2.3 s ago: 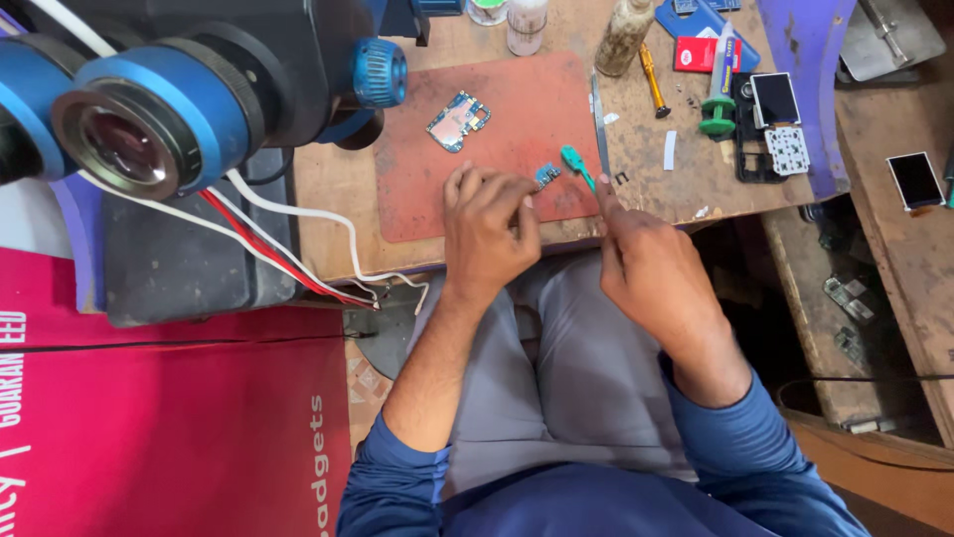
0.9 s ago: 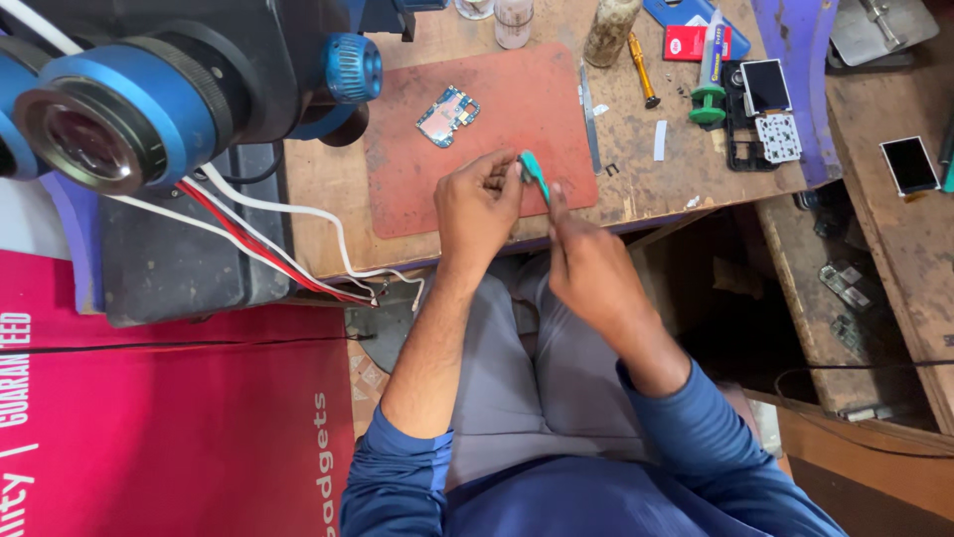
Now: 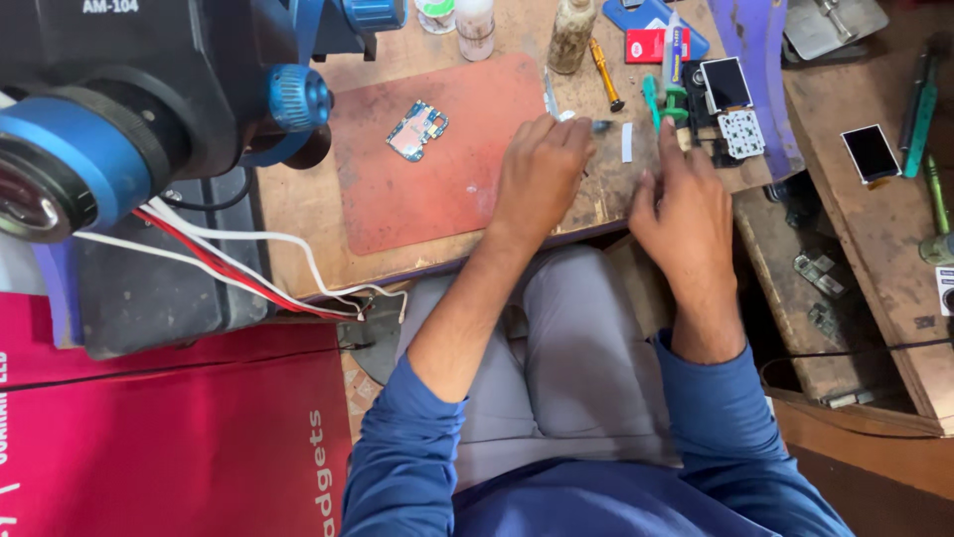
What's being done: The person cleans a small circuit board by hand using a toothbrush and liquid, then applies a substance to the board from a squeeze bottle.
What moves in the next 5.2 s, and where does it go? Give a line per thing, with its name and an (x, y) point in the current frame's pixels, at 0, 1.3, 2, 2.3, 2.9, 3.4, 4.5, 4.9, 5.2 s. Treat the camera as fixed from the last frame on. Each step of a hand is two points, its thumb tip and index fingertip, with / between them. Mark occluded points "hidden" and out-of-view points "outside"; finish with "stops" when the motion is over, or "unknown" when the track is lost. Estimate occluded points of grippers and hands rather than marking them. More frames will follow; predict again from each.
green toothbrush: (657, 122) (636, 123) stops
copper-shielded phone circuit board: (417, 130) (479, 168) stops
dirty needle-tip squeeze bottle: (571, 33) (565, 209) (545, 203) (568, 191) (575, 221) (563, 223) (580, 207) (566, 229) (541, 231)
left hand: (580, 148)/(582, 122) (456, 170)/(453, 139) (460, 171)/(460, 144) (457, 172)/(457, 145) (456, 170)/(454, 145) stops
right hand: (648, 177)/(669, 118) (545, 216)/(573, 179) (527, 213)/(553, 176) (548, 196)/(576, 164) (555, 228)/(583, 196) (546, 231)/(572, 198) (561, 213)/(590, 183) (545, 239)/(572, 205) (521, 242)/(544, 203)

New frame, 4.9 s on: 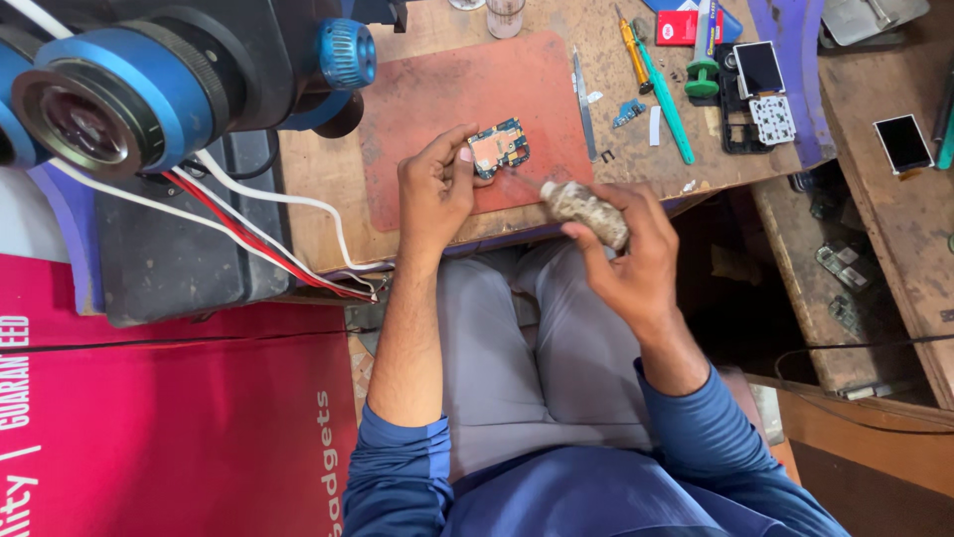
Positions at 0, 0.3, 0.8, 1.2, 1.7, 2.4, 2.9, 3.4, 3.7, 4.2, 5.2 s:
copper-shielded phone circuit board: (498, 149) (500, 148) (501, 146) (501, 145) (500, 144) (499, 144) (500, 154) (502, 169) (498, 153) stops
dirty needle-tip squeeze bottle: (589, 212) (564, 213) (564, 186) (599, 174) (572, 211) (602, 190) (623, 189) (613, 225) (610, 229) (558, 211) (567, 213)
left hand: (469, 147)/(476, 125) (470, 151)/(476, 127) (478, 161)/(477, 123) (478, 160)/(476, 125) (477, 158)/(474, 124) (477, 158)/(472, 123) (468, 160)/(481, 140) (483, 193)/(479, 133) (490, 188)/(473, 120) (495, 181)/(479, 123) (482, 159)/(474, 130)
right hand: (567, 222)/(596, 187) (543, 224)/(569, 185) (542, 197)/(572, 161) (577, 183)/(610, 149) (553, 222)/(582, 189) (584, 194)/(613, 163) (601, 195)/(636, 164) (590, 232)/(621, 199) (587, 238)/(618, 203) (539, 223)/(567, 184) (549, 226)/(578, 188)

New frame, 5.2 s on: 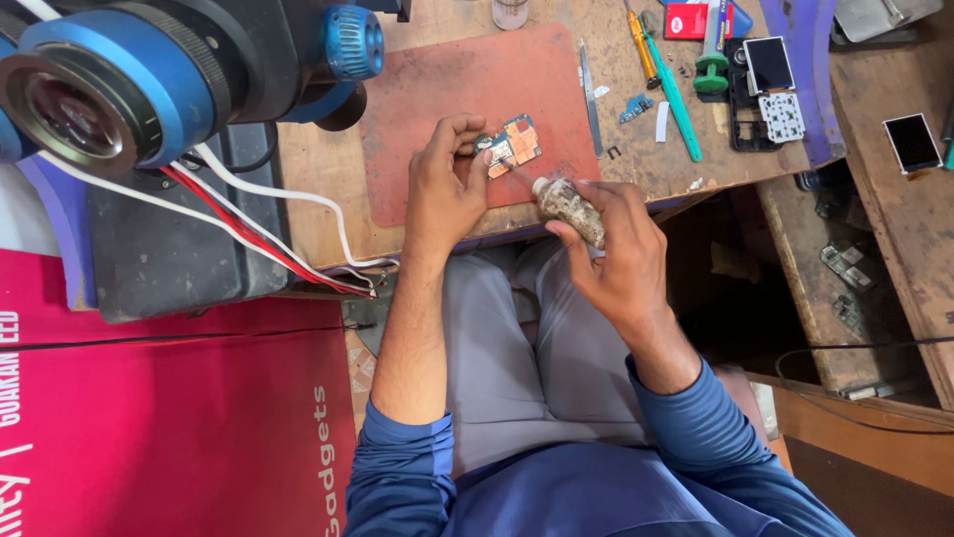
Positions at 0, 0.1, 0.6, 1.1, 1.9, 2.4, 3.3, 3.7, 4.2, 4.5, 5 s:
dirty needle-tip squeeze bottle: (572, 209) (571, 209) (575, 205) (579, 198) (578, 198) (565, 217) (609, 206) (607, 206) (603, 181) (593, 183) (592, 181)
right hand: (553, 222)/(584, 184) (553, 221)/(582, 183) (554, 216)/(584, 180) (558, 208)/(591, 173) (559, 207)/(591, 175) (546, 229)/(577, 191) (586, 210)/(622, 181) (587, 211)/(621, 181) (580, 187)/(617, 157) (571, 190)/(606, 156) (568, 188)/(603, 156)

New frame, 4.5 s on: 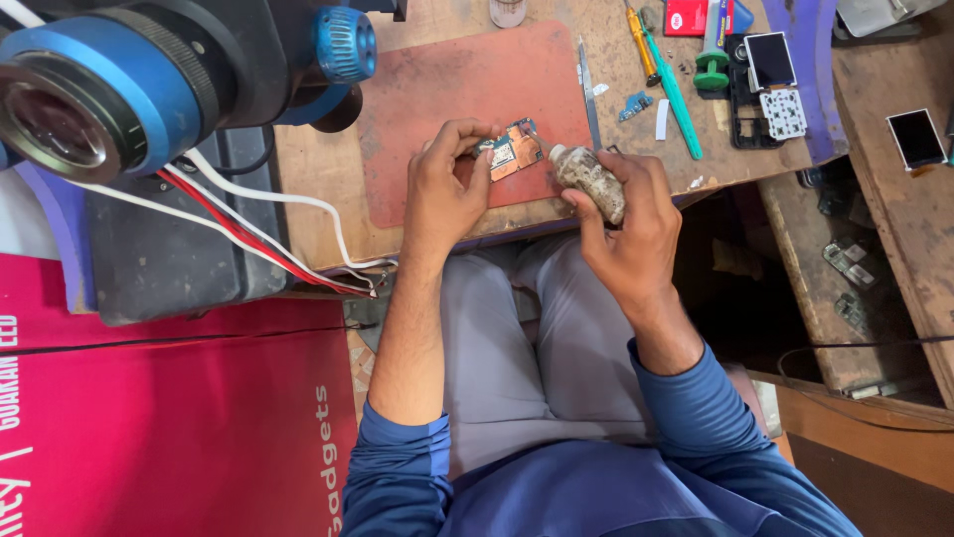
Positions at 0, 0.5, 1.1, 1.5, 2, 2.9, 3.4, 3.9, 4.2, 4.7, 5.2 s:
green toothbrush: (675, 98) (675, 98) (675, 98) (675, 98) (675, 98) (675, 98) (675, 98) (675, 98) (673, 78) (577, 167) (544, 203)
dirty needle-tip squeeze bottle: (592, 182) (591, 180) (560, 197) (580, 196) (572, 200) (592, 210) (590, 106) outside stops
left hand: (487, 151)/(485, 128) (485, 154)/(484, 126) (478, 161)/(481, 123) (478, 160)/(481, 122) (478, 160)/(483, 125) (478, 161)/(483, 124) (481, 168)/(495, 132) (524, 186)/(511, 151) (524, 187)/(512, 153) (517, 179)/(500, 143) (521, 180)/(491, 125)
right hand: (570, 189)/(605, 154) (567, 187)/(601, 154) (540, 205)/(569, 167) (560, 204)/(592, 172) (552, 208)/(581, 170) (575, 215)/(607, 185) unknown

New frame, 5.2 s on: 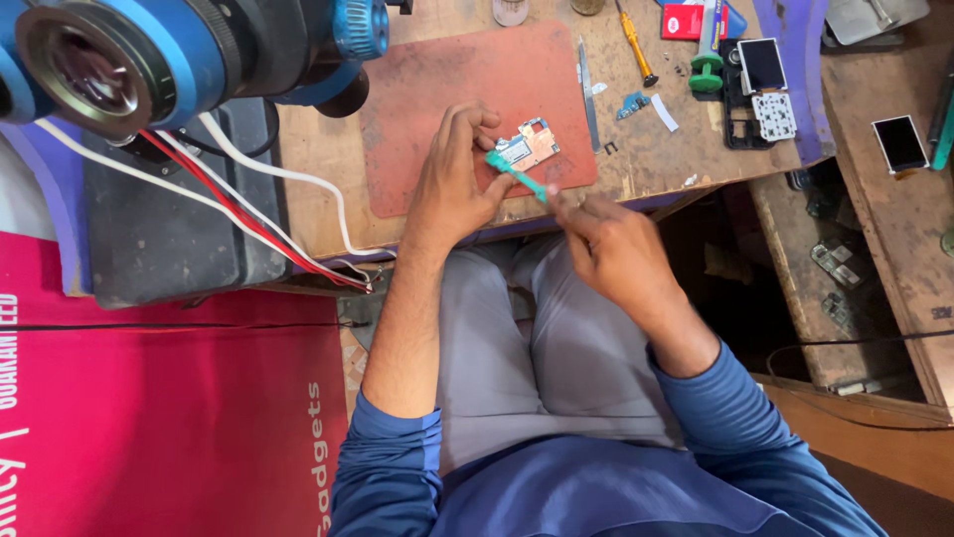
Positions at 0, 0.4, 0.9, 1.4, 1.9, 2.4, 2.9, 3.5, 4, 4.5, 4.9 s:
green toothbrush: (543, 195) (544, 182) (574, 166) (558, 164) (569, 159) (591, 186) (567, 199) (582, 165) (550, 210) (553, 197) (570, 172)
left hand: (519, 178)/(492, 121) (519, 176)/(491, 113) (517, 176)/(492, 114) (522, 172)/(521, 157) (521, 173)/(518, 160) (520, 173)/(518, 161) (523, 177)/(519, 157) (523, 180)/(514, 153) (527, 199)/(507, 117) stops
right hand: (581, 217)/(559, 189) (575, 214)/(550, 177) (589, 201)/(575, 161) (580, 202)/(564, 161) (590, 206)/(577, 160) (606, 236)/(595, 185) (591, 244)/(582, 196) (592, 222)/(586, 173) (574, 252)/(563, 198) (582, 247)/(563, 195) (581, 234)/(563, 184)

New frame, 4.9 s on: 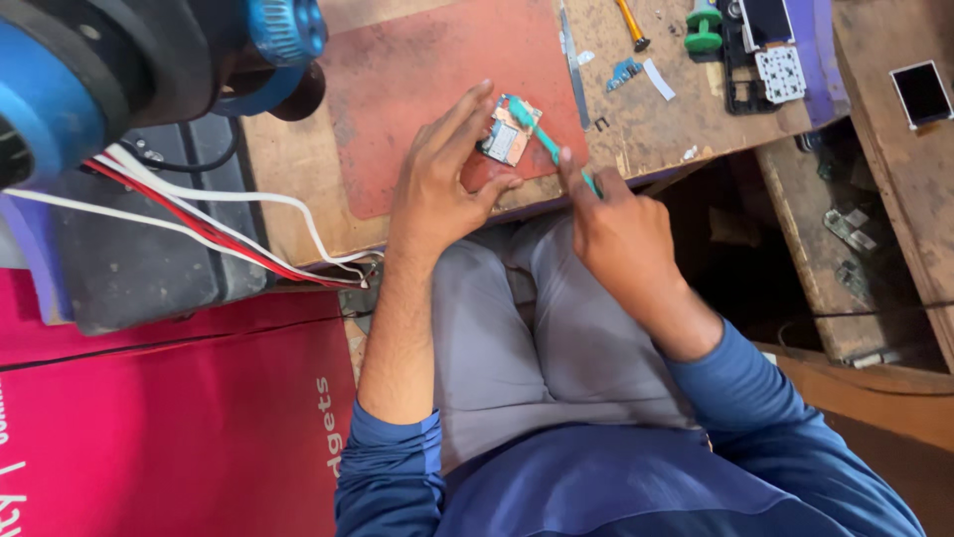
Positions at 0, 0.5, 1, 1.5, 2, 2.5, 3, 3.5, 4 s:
green toothbrush: (558, 152) (570, 177) (558, 202) (541, 165) (550, 191) (546, 200) (532, 167) (554, 208) (535, 138)
left hand: (516, 183)/(491, 97) (501, 181)/(492, 98) (519, 180)/(481, 106) (521, 177)/(483, 111) (519, 177)/(486, 109) (517, 179)/(483, 114) (516, 179)/(485, 117) (518, 179)/(489, 122) (520, 179)/(484, 113)
right hand: (576, 215)/(553, 162) (590, 216)/(582, 167) (582, 250)/(563, 190) (577, 242)/(560, 171) (578, 243)/(555, 181) (575, 247)/(550, 185) (572, 241)/(551, 171) (580, 264)/(562, 194) (566, 217)/(550, 145)

